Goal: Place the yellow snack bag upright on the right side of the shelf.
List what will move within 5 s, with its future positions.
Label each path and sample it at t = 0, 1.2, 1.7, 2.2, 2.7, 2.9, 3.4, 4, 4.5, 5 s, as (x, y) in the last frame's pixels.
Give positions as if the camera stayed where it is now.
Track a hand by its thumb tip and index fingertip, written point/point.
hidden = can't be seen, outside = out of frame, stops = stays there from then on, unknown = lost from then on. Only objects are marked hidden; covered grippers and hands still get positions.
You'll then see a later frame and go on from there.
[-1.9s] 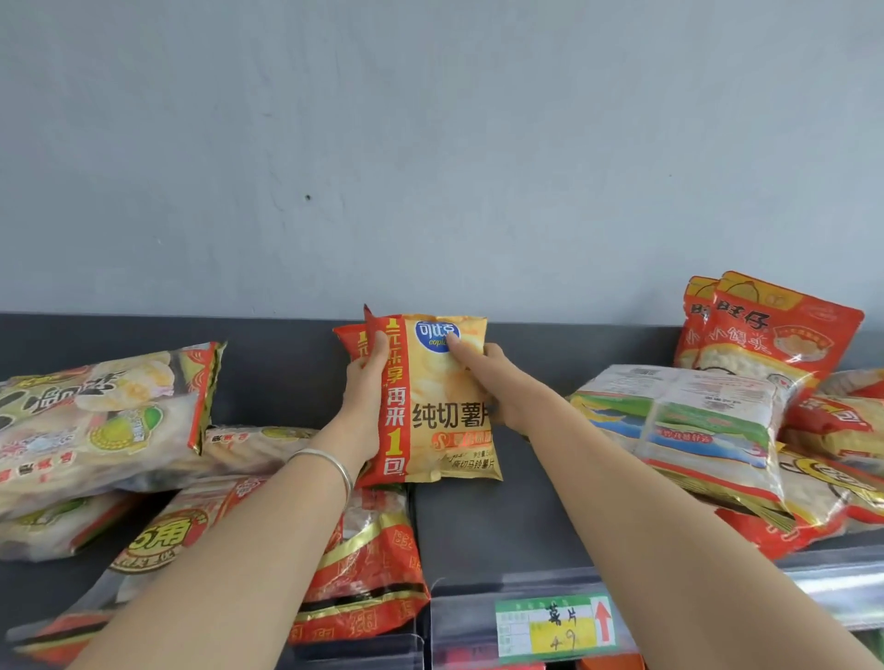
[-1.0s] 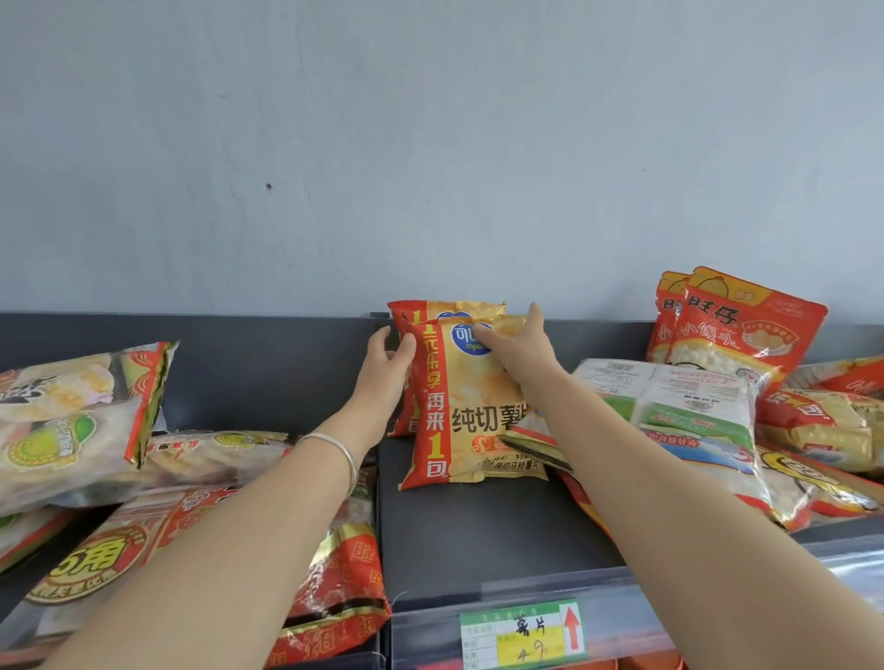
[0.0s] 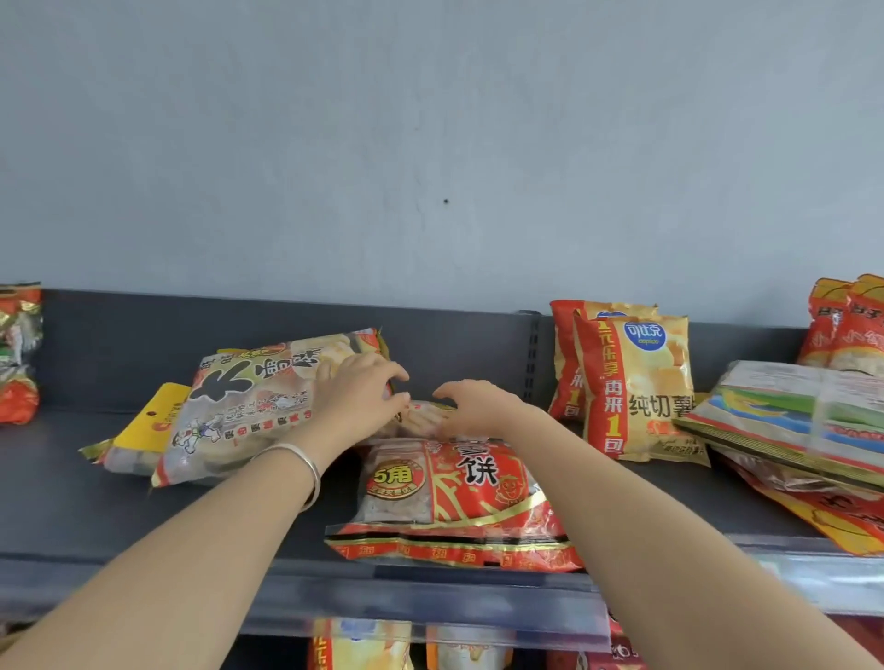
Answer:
transparent rice cracker bag: (269, 403) (341, 373) (465, 354) (447, 385) (502, 388) stops
yellow walnut pouch: hidden (287, 372) (287, 372) (287, 372) (287, 372) (287, 372) (286, 372) (273, 349) (221, 353) (171, 344)
left hand: (411, 387)/(409, 373) (398, 355)/(426, 316) (492, 379)/(502, 327) (469, 373)/(471, 348) (289, 368)/(296, 356) (242, 370)/(251, 355) (225, 377)/(232, 368) (232, 347)/(234, 341) (242, 330)/(211, 315) (150, 326)/(165, 330)
right hand: (432, 429)/(433, 393) (448, 326)/(445, 360) (535, 327)/(553, 323) (505, 354)/(487, 354) (332, 360)/(317, 363) (281, 368)/(274, 365) (281, 370)/(284, 335) (287, 328)/(289, 336) (204, 301)/(210, 343) (267, 392)/(276, 392)

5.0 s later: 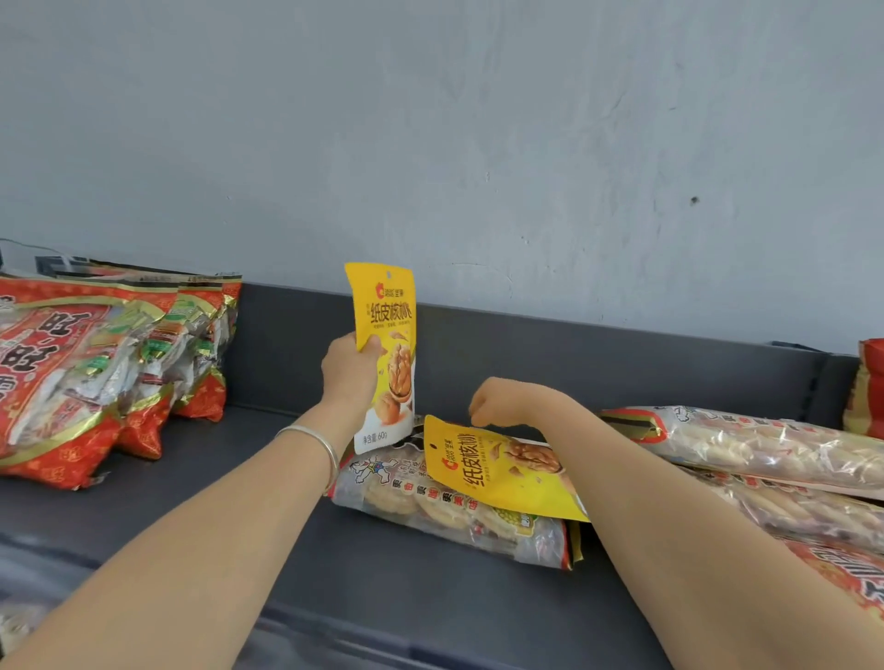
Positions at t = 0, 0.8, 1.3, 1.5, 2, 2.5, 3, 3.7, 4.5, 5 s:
yellow walnut pouch: (384, 356) (382, 353) (416, 283) (542, 259) outside outside outside outside outside outside
yellow walnut pouch: (506, 470) (498, 443) (545, 340) (667, 337) outside outside outside outside outside outside
left hand: (370, 336)/(389, 343) (371, 349)/(383, 366) (407, 284)/(426, 298) (532, 263)/(560, 262) outside outside outside outside outside (715, 466)/(719, 459)
right hand: (475, 420)/(475, 418) (457, 394)/(475, 393) (598, 278)/(604, 296) (760, 265)/(757, 290) outside outside outside outside outside (820, 434)/(766, 430)

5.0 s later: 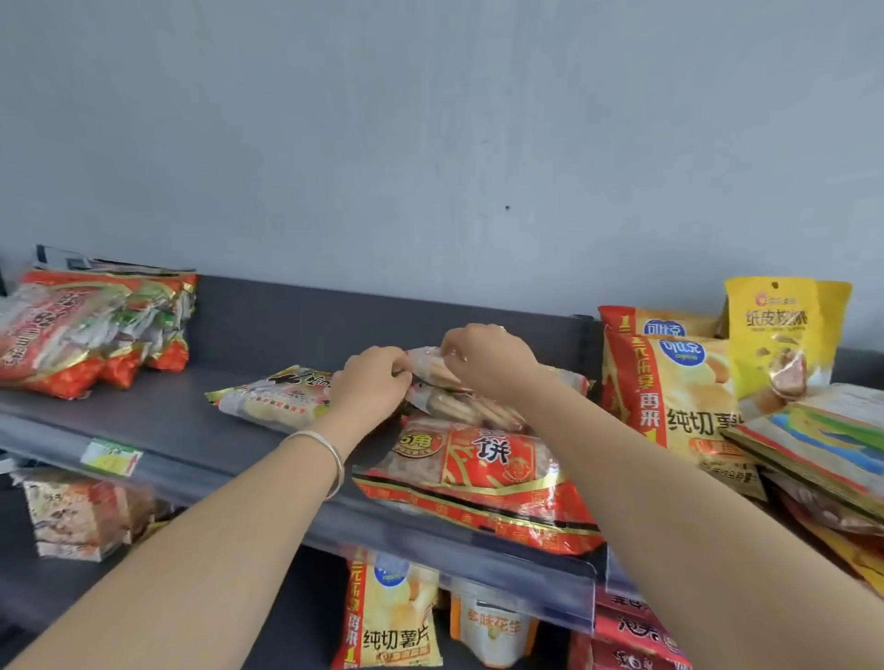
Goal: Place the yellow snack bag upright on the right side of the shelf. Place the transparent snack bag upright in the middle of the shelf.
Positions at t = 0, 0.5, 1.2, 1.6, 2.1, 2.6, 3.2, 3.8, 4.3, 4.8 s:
transparent rice cracker bag: (283, 398) (283, 398) (282, 394) (283, 409) (264, 428) (265, 365) (446, 342) (518, 342) (521, 342) (535, 390)
left hand: (402, 369)/(415, 368) (303, 366)/(310, 361) (291, 373)/(291, 361) (285, 379)/(269, 374) (260, 376)/(240, 389) (230, 340)/(235, 346) (393, 314)/(398, 313) (425, 301)/(440, 314) (392, 368)/(390, 371) (435, 423)/(431, 439)
right hand: (455, 349)/(443, 351) (332, 367)/(326, 366) (324, 375)/(340, 379) (308, 377)/(345, 384) (309, 371)/(320, 378) (276, 291)/(286, 292) (419, 299)/(427, 306) (449, 318)/(480, 330) (462, 345)/(452, 322) (460, 395)/(437, 373)

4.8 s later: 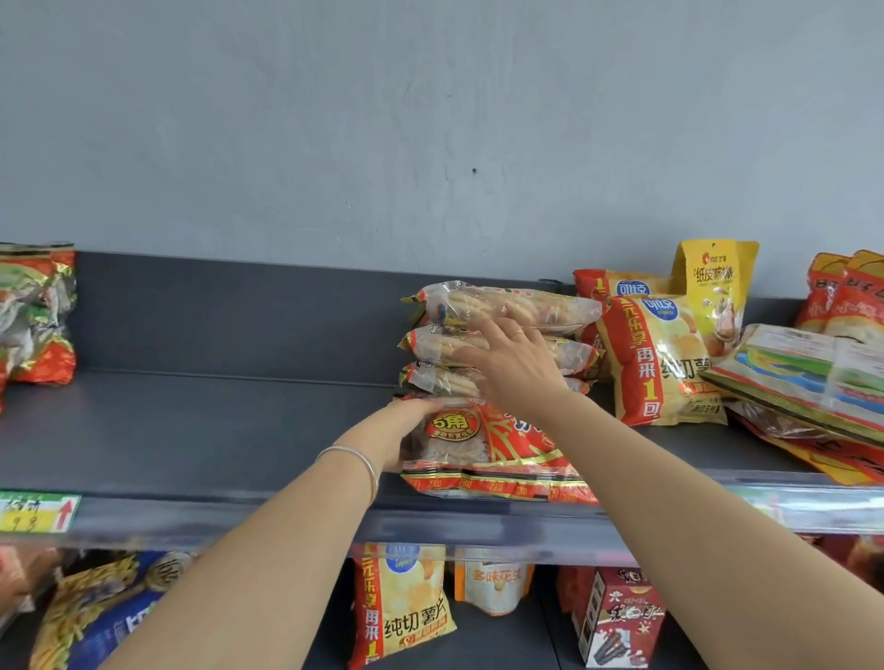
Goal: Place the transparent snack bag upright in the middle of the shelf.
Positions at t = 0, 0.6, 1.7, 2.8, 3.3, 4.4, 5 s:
transparent rice cracker bag: (483, 351) (510, 349) (460, 403) stops
transparent rice cracker bag: (504, 308) (504, 308) (504, 308) (504, 308) (504, 308) (499, 358) (467, 367)
transparent rice cracker bag: (470, 383) (489, 382) (438, 446) stops
red rice cracker bag: (497, 449) (489, 454) (301, 422) (270, 331) (254, 330) stops
left hand: (455, 401)/(445, 418) (454, 398)/(430, 390) (231, 360)/(175, 315) (241, 309)/(197, 257) (257, 343)/(227, 284) (452, 292)/(448, 335) (399, 360)/(407, 343)
right hand: (479, 370)/(448, 350) (441, 380)/(416, 356) (309, 365)/(335, 356) (324, 289)/(337, 289) (301, 290)/(333, 308) (521, 323)/(539, 339) (477, 334)/(518, 346)

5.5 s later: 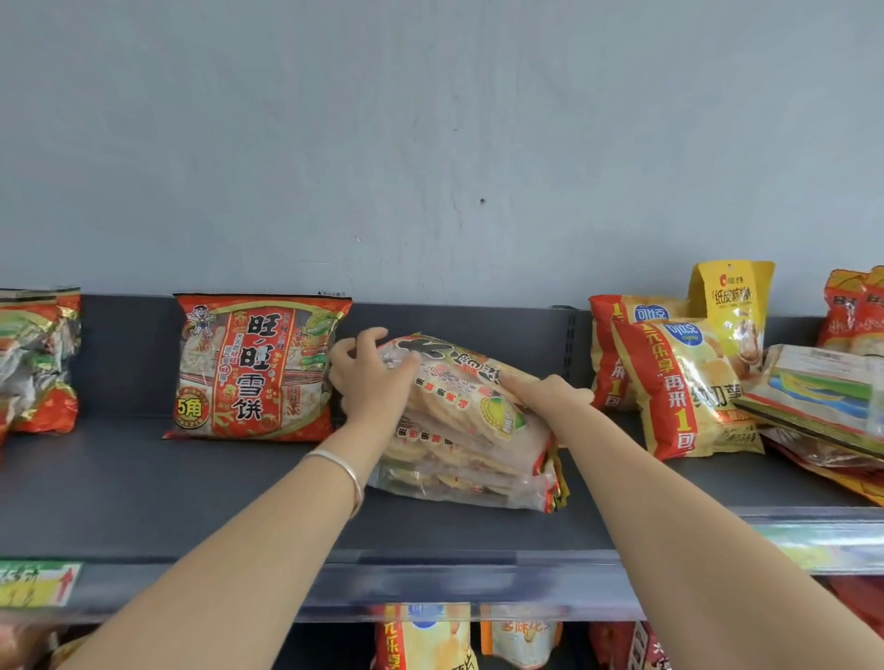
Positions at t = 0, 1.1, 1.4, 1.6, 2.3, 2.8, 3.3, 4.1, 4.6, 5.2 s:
transparent rice cracker bag: (456, 453) (456, 453) (456, 453) (456, 453) (456, 453) (456, 453) (468, 461) (514, 326) (495, 353) (490, 363)
transparent rice cracker bag: (456, 398) (477, 338) (505, 271) (492, 293) (487, 341) (450, 285) stops
left hand: (412, 353)/(388, 329) (454, 330)/(433, 311) (468, 284)/(449, 253) (454, 312)/(445, 289) (452, 383)/(427, 366) (435, 380)/(414, 368) (436, 414)/(409, 370) (458, 291)/(409, 255) (478, 375)/(434, 344) (456, 409)/(432, 385)
right hand: (501, 370)/(542, 393) (521, 320)/(552, 320) (528, 285)/(552, 286) (514, 314)/(541, 300) (509, 338)/(530, 345) (538, 343)/(556, 338) (463, 394)/(479, 395) (539, 289)/(558, 301) (534, 357)/(555, 354) (533, 376)/(559, 363)

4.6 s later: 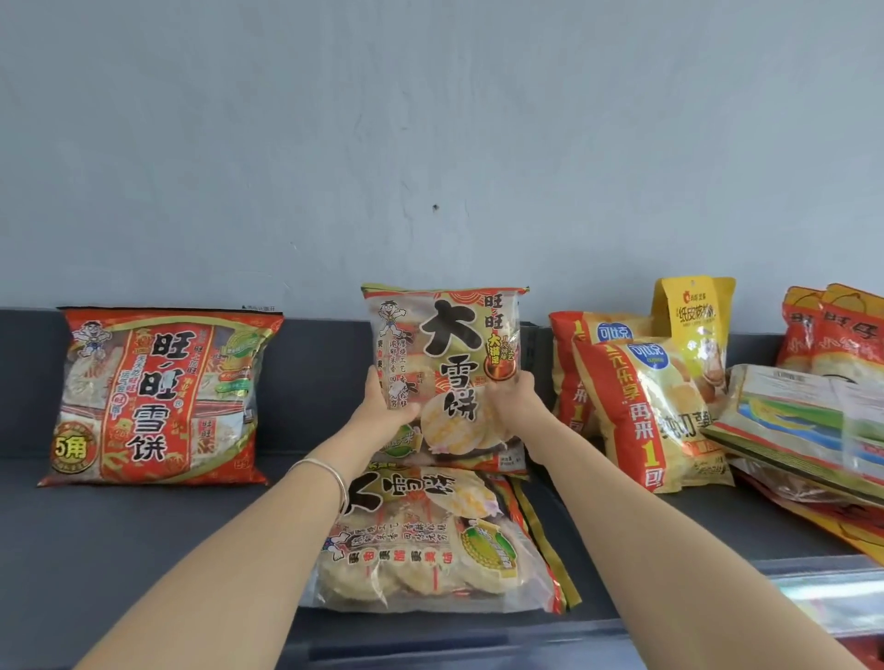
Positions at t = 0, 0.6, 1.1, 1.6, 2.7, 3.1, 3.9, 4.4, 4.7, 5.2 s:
transparent rice cracker bag: (446, 376) (439, 388) (447, 314) stops
transparent rice cracker bag: (435, 539) (435, 539) (384, 567) (406, 527) (471, 428) (461, 436) (451, 435) stops
left hand: (426, 402)/(378, 366) (399, 443)/(375, 413) (357, 497)/(309, 462) (324, 429)/(326, 359) (452, 376)/(401, 350) (460, 443)/(396, 365) (564, 411)/(568, 367) (666, 427)/(619, 358) (638, 428)/(616, 353) (720, 387)/(718, 339)
right hand: (489, 380)/(513, 376) (487, 402)/(517, 387) (403, 481)/(412, 478) (390, 410)/(398, 424) (525, 353)/(534, 375) (495, 396)/(527, 380) (586, 389)/(592, 359) (699, 396)/(690, 364) (678, 412)/(667, 361) (726, 378)/(716, 353)

